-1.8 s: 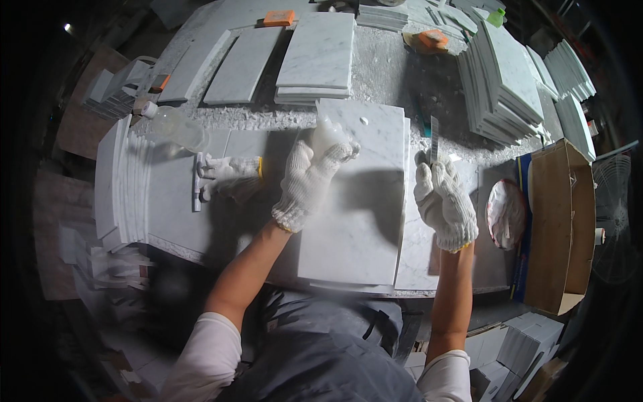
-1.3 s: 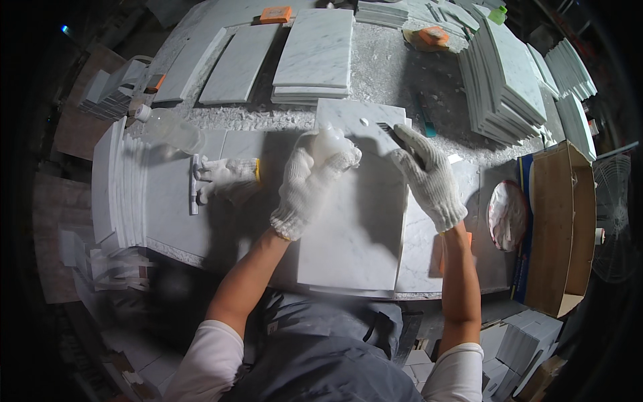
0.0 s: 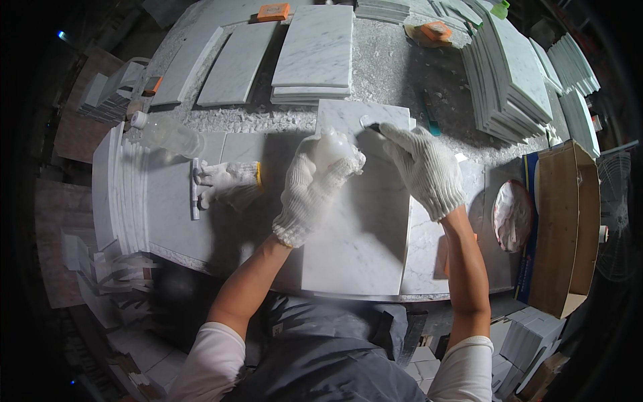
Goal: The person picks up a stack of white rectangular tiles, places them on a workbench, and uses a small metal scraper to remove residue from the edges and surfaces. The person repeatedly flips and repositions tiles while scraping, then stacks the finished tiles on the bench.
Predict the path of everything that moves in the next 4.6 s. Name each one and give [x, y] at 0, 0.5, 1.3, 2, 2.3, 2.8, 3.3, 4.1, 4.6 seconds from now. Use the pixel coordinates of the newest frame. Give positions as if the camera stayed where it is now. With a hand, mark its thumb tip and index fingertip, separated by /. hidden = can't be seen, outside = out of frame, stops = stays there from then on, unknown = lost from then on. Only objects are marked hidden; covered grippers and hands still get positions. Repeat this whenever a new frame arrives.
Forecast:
small translucent glue bottle: [333, 148] [331, 147] [330, 146] [334, 143] [324, 126] [324, 123] [331, 121] [336, 121] [337, 120]
metal scraper blade: [378, 129] [379, 131] [375, 133] [383, 140] [364, 189] [358, 194] [355, 190] stops
left hand: [352, 163]/[341, 141] [351, 160]/[340, 138] [350, 161]/[337, 137] [350, 157]/[340, 147] [336, 141]/[326, 112] [325, 138]/[322, 111] [326, 135]/[323, 112] [327, 123]/[320, 114] [326, 123]/[322, 111]
right hand: [387, 148]/[383, 129] [392, 153]/[388, 132] [387, 157]/[384, 138] [392, 161]/[389, 138] [369, 218]/[368, 189] [360, 224]/[363, 192] stops

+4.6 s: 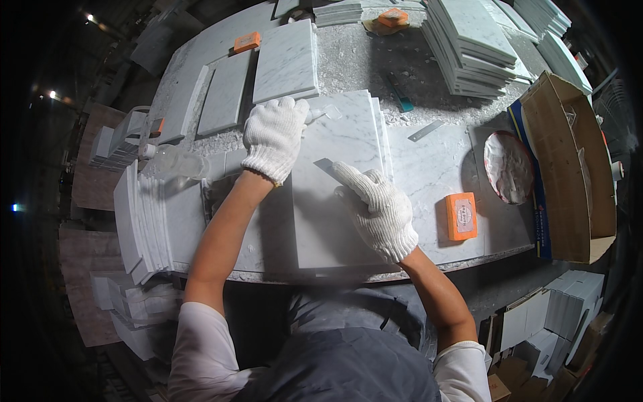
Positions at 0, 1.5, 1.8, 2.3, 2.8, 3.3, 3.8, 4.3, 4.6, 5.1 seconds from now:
small translucent glue bottle: [307, 117] [307, 117] [281, 113] [262, 152] [259, 159] [254, 164] stops
metal scraper blade: [329, 167] [329, 166] [336, 169] [351, 173] [351, 173] [359, 173] [352, 193] [351, 193] [360, 191] [387, 186]
left hand: [301, 122]/[295, 113] [301, 125]/[297, 112] [288, 124]/[278, 105] [267, 160]/[258, 158] [265, 166]/[252, 155] [271, 183]/[247, 160] [350, 131]/[331, 91] [340, 134]/[318, 101] [341, 121]/[318, 87] [371, 168]/[372, 126]
right hand: [342, 196]/[337, 167] [342, 198]/[337, 167] [345, 195]/[338, 166] [362, 197]/[354, 169] [358, 195]/[352, 165] [368, 197]/[370, 159] [362, 228]/[363, 185] [365, 219]/[365, 183] [362, 222]/[371, 186] [378, 215]/[396, 181]

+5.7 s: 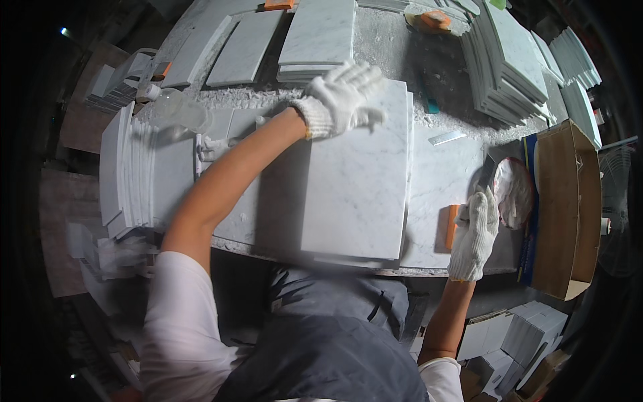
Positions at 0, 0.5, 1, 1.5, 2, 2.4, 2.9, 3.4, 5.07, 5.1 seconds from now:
metal scraper blade: [441, 145] [460, 118] [384, 84] [372, 87] [364, 85] [362, 88] [363, 87] [361, 95] [502, 202] [501, 201]
left hand: [373, 117]/[381, 83] [374, 113]/[381, 80] [388, 200]/[388, 157] [391, 197]/[391, 155] [391, 199]/[389, 158] [390, 198]/[386, 157] [391, 195]/[387, 157] [392, 192]/[389, 156] [380, 198]/[378, 161] [381, 197]/[379, 160]
right hand: [479, 196]/[477, 185] [452, 127]/[456, 110] [405, 101]/[400, 81] [399, 98]/[385, 85] [393, 96]/[378, 81] [395, 102]/[374, 85] [393, 96]/[373, 83] [396, 101]/[374, 90] [504, 216]/[511, 209] [503, 215]/[510, 208]

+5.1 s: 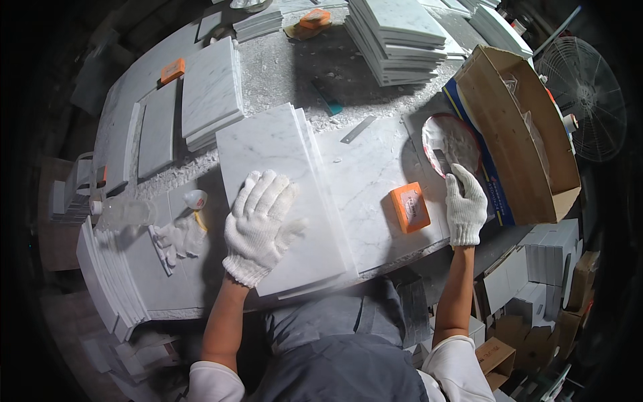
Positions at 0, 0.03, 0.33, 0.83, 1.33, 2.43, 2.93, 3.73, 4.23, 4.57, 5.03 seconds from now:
small translucent glue bottle: [196, 200] [196, 200] [196, 200] [196, 200] [196, 200] [196, 200] [196, 200] [239, 205] [252, 204] stops
metal scraper blade: [443, 163] [442, 162] [438, 161] [439, 162] [410, 147] [295, 128] [302, 132] [271, 137] [261, 130] [269, 137] [260, 131]
left hand: [307, 222]/[292, 190] [307, 222]/[292, 189] [306, 221]/[292, 187] [306, 222]/[292, 187] [302, 220]/[293, 189] [310, 226]/[295, 198] [210, 206]/[181, 203] [248, 207]/[238, 194] [267, 207]/[261, 198] stops
right hand: [451, 175]/[456, 164] [450, 175]/[456, 164] [445, 171]/[450, 162] [448, 173]/[450, 165] [424, 162]/[421, 150] [313, 140]/[317, 119] [317, 142]/[313, 128] [283, 149]/[282, 132] [275, 138]/[267, 125] [285, 155]/[281, 139] [274, 144]/[269, 129]

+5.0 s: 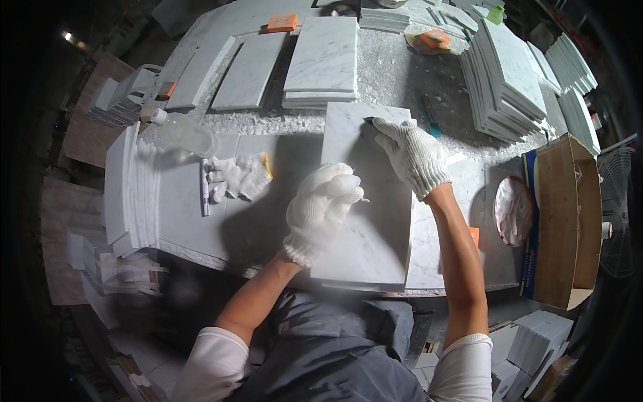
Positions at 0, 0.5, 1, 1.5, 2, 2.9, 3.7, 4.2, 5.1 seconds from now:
small translucent glue bottle: [344, 185] [326, 148] [329, 119] [338, 117] [340, 116] [342, 117] [335, 114] [296, 184] hidden
metal scraper blade: [372, 122] [398, 135] [371, 168] [371, 168] [371, 168] [370, 168] [376, 168] [425, 227] [441, 229]
left hand: [356, 195]/[351, 183] [335, 153]/[326, 132] [327, 121]/[323, 112] [346, 116]/[327, 115] [328, 116]/[328, 110] [327, 111]/[329, 109] [328, 119]/[326, 106] [298, 194]/[296, 175] [361, 161]/[346, 111]
right hand: [382, 139]/[380, 123] [393, 155]/[396, 130] [373, 195]/[378, 168] [374, 196]/[378, 164] [372, 196]/[377, 164] [372, 196]/[377, 164] [377, 193]/[384, 165] [422, 246]/[427, 219] [442, 252]/[449, 225]

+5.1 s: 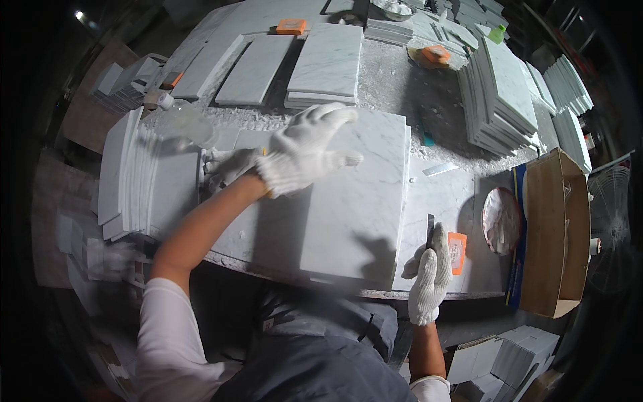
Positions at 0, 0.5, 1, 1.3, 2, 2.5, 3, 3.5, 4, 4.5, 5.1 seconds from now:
metal scraper blade: [430, 231] [494, 233] [487, 223] [486, 223] [441, 174] [384, 132] [382, 129] [427, 187] [445, 202] [459, 187] [383, 133]
left hand: [357, 160]/[346, 113] [374, 195]/[379, 143] [378, 251]/[384, 215] [379, 251]/[385, 216] [379, 246]/[382, 212] [388, 246]/[391, 217] [387, 246]/[390, 219] [375, 142]/[364, 106] [370, 188]/[378, 161] [359, 181]/[364, 149] [362, 227]/[360, 185]
right hand: [430, 253]/[437, 229] [488, 248]/[499, 234] [485, 229]/[494, 220] [485, 229]/[492, 221] [448, 183]/[448, 170] [387, 139]/[386, 127] [387, 142]/[391, 125] [429, 206]/[435, 190] [441, 226]/[448, 207] [450, 202]/[444, 192] [387, 148]/[390, 131]

